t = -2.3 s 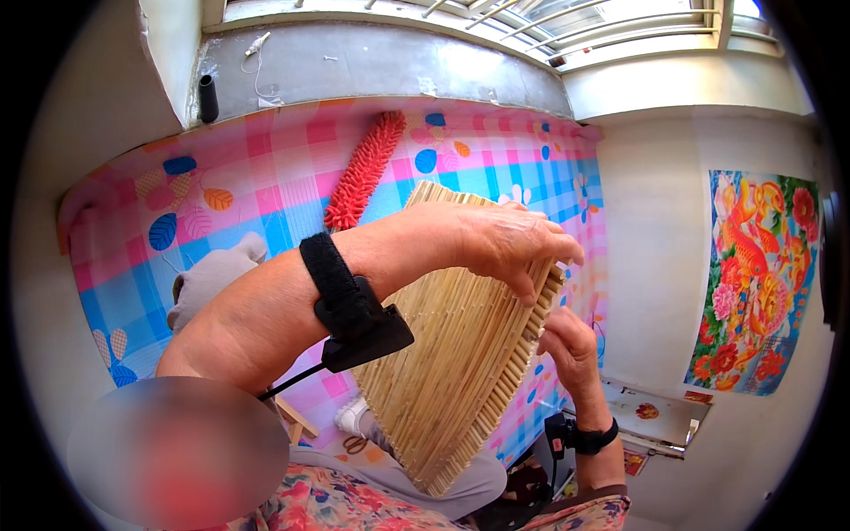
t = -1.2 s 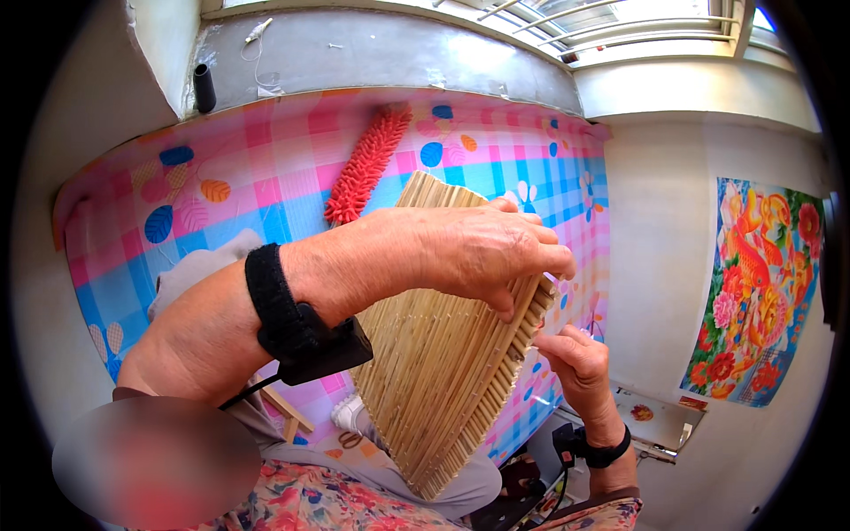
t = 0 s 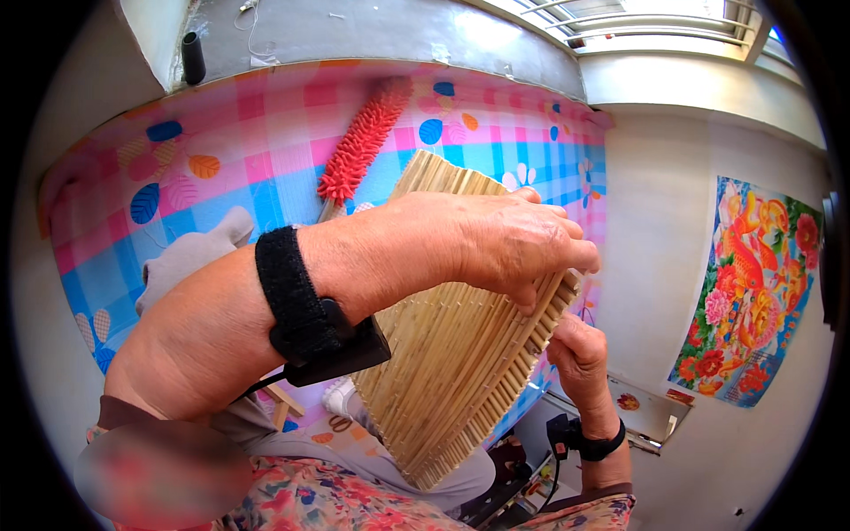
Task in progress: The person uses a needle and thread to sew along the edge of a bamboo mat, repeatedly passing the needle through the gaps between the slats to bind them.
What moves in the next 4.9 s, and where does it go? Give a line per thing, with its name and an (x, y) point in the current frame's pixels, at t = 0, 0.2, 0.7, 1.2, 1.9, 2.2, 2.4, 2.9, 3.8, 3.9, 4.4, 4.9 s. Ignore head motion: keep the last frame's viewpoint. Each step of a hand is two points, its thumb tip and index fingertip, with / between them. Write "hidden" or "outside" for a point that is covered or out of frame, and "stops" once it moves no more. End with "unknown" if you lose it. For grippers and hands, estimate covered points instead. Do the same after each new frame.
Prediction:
bamboo slat mat: (452, 325) (454, 326) (453, 324) (454, 330) (460, 300) (498, 350) (493, 355) (472, 349) (459, 335) (457, 332) (452, 335) (475, 363)
needle with white thread: hidden hidden hidden hidden hidden (548, 340) (538, 328) (514, 305) (493, 284) (490, 279) (493, 290) (504, 390)
left hand: (523, 298)/(579, 274) (525, 299)/(586, 272) (526, 310)/(583, 283) (523, 312)/(573, 288) (544, 308)/(580, 268) (568, 309)/(576, 260) (559, 297)/(560, 259) (540, 273)/(526, 251) (503, 250)/(493, 230) (502, 247)/(493, 226) (496, 246)/(478, 221) (512, 278)/(499, 250)
right hand: (542, 341)/(545, 336) (544, 345)/(545, 337) (542, 351)/(541, 342) (538, 349)/(538, 326) (530, 355)/(555, 319) (576, 362)/(597, 323) (571, 354)/(591, 311) (544, 332)/(558, 286) (500, 295)/(511, 285) (501, 290)/(510, 279) (489, 305)/(495, 297) (477, 423)/(467, 420)

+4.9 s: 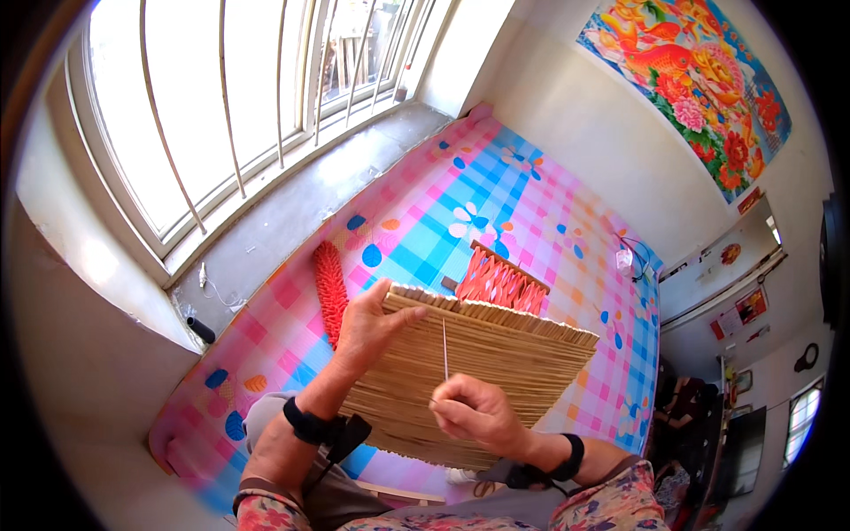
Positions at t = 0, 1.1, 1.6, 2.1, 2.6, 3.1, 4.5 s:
bamboo slat mat: (454, 376) (481, 431) (495, 431) (486, 427) (483, 426) (480, 420) (472, 430)
needle with white thread: (445, 378) hidden (524, 484) (499, 475) (493, 491) stops
left hand: (421, 311)/(406, 302) (464, 472)/(467, 464) (468, 481)/(482, 469) (459, 474)/(463, 460) (457, 471)/(464, 458) (444, 522)/(459, 489) (458, 497)/(456, 492)
right hand: (442, 410)/(436, 412) (476, 464)/(467, 457) (537, 490)/(520, 498) (518, 470)/(498, 489) (508, 489)/(492, 506) (521, 472)/(510, 488) (517, 484)/(507, 500)

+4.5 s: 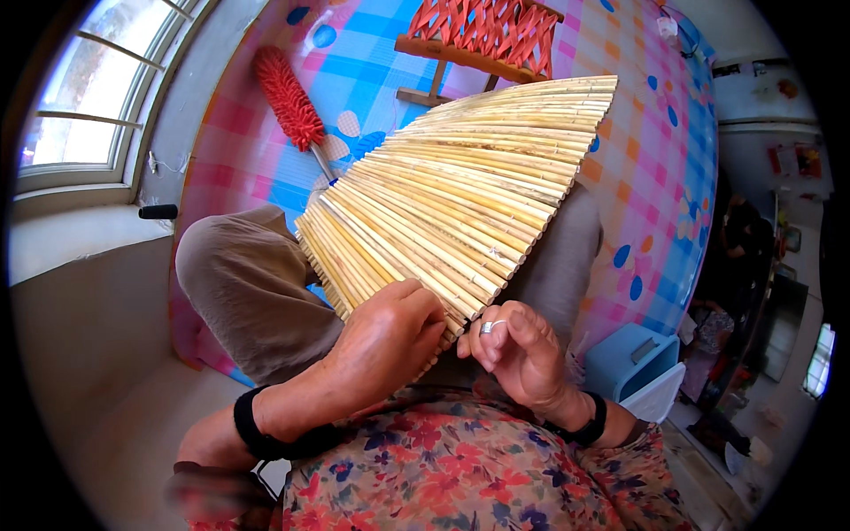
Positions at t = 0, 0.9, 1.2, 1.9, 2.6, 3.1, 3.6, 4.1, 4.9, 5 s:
bamboo slat mat: (449, 212) (450, 214) (445, 220) (445, 219) (437, 219) (435, 215) (439, 205) (441, 204) (427, 213) (428, 216)
needle with white thread: (489, 327) (463, 327) (467, 336) (474, 349) (480, 357) (482, 321) (466, 329) (459, 343) (550, 309) (566, 319)
left hand: (436, 329)/(431, 321) (413, 325)/(413, 320) (413, 327)/(413, 320) (427, 319)/(423, 318) (419, 344)/(412, 324) (424, 358)/(430, 316) (411, 328)/(409, 288) (412, 328)/(415, 286) (416, 344)/(407, 297) (414, 342)/(409, 296)
right hand: (520, 315)/(502, 345) (472, 327)/(457, 330) (470, 328)/(454, 330) (498, 317)/(481, 322) (508, 312)/(491, 320) (520, 311)/(502, 321) (494, 315)/(474, 335) (491, 329)/(477, 351) (590, 315)/(573, 328) (589, 326)/(576, 337)

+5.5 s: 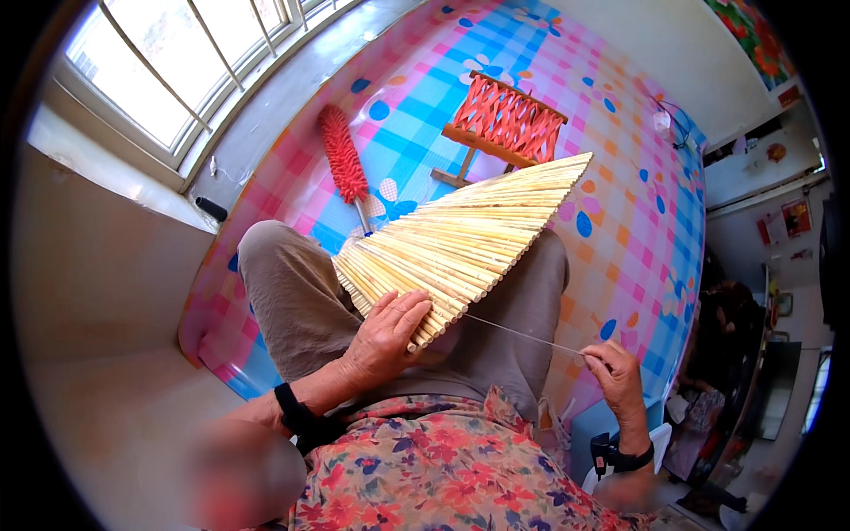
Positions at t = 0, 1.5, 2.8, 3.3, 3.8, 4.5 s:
bamboo slat mat: (448, 248) (483, 208) (466, 202) (475, 204) (474, 205) (504, 288)
needle with white thread: (574, 352) (412, 230) (364, 214) (371, 222) (373, 227) hidden
left hand: (419, 343)/(429, 304) (312, 205)/(326, 187) (303, 244)/(311, 219) (306, 252)/(315, 228) (311, 260)/(313, 232) (457, 357)/(462, 323)
right hand: (589, 361)/(587, 355) (455, 209)/(455, 194) (392, 229)/(369, 206) (401, 241)/(381, 213) (402, 247)/(384, 222) (518, 350)/(509, 335)

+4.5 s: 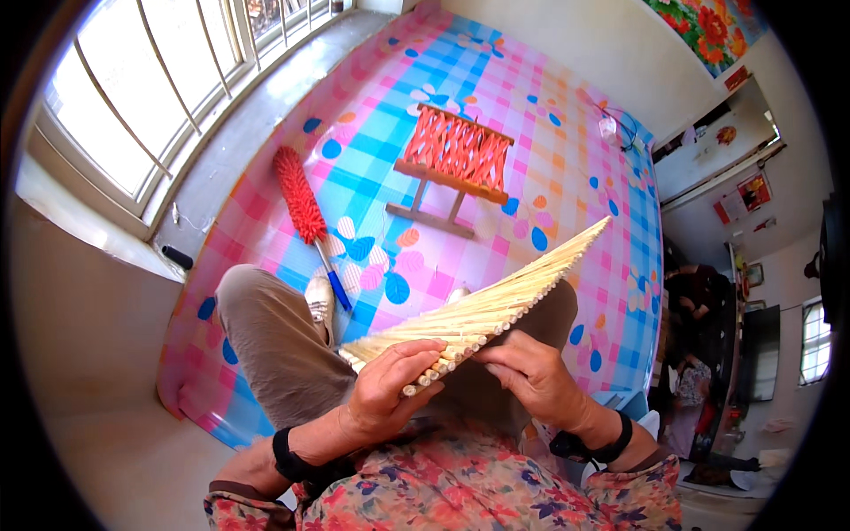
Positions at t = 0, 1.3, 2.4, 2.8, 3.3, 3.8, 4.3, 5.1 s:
bamboo slat mat: (471, 316) (457, 342) (468, 345) (472, 343) (472, 304) (478, 270) (486, 276) (486, 327)
left hand: (436, 385)/(436, 354) (433, 423)/(439, 409) (433, 431)/(444, 422) (434, 431)/(446, 420) (402, 373)/(405, 344) (379, 336)/(377, 307) (396, 354)/(398, 325) (450, 411)/(460, 394)
right hand: (493, 371)/(482, 358) (490, 426)/(489, 421) (503, 443)/(498, 428) (499, 436)/(494, 419) (461, 359)/(456, 348) (432, 314)/(426, 307) (455, 335)/(442, 326) (513, 411)/(501, 397)

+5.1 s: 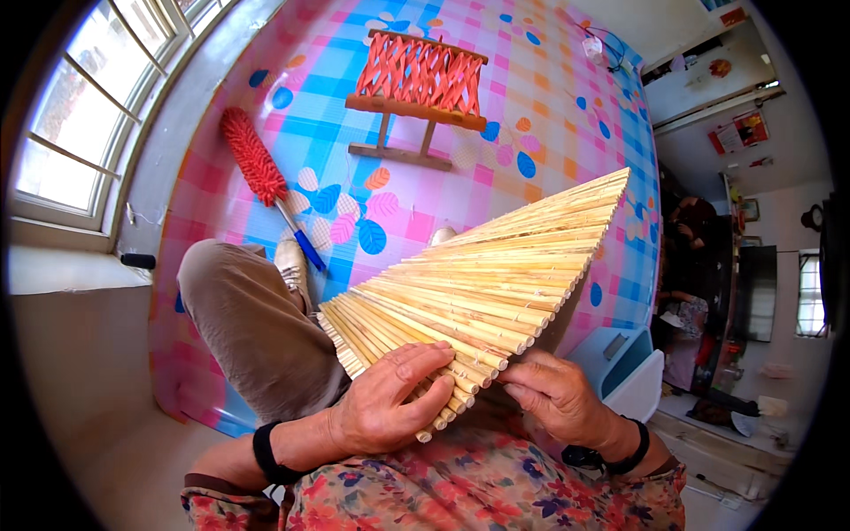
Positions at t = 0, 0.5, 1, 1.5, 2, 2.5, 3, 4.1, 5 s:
left hand: (438, 396)/(446, 380) (446, 409)/(456, 391) (446, 409)/(457, 392) (449, 410)/(460, 390) (445, 406)/(456, 386) (443, 405)/(457, 389) (445, 408)/(457, 392) (451, 395)/(464, 375) (452, 380)/(466, 356)
right hand: (511, 391)/(496, 376) (520, 399)/(503, 390) (512, 399)/(505, 387) (518, 397)/(506, 391) (519, 405)/(510, 393) (524, 410)/(512, 388) (515, 413)/(507, 394) (514, 383)/(511, 373) (508, 354)/(493, 349)

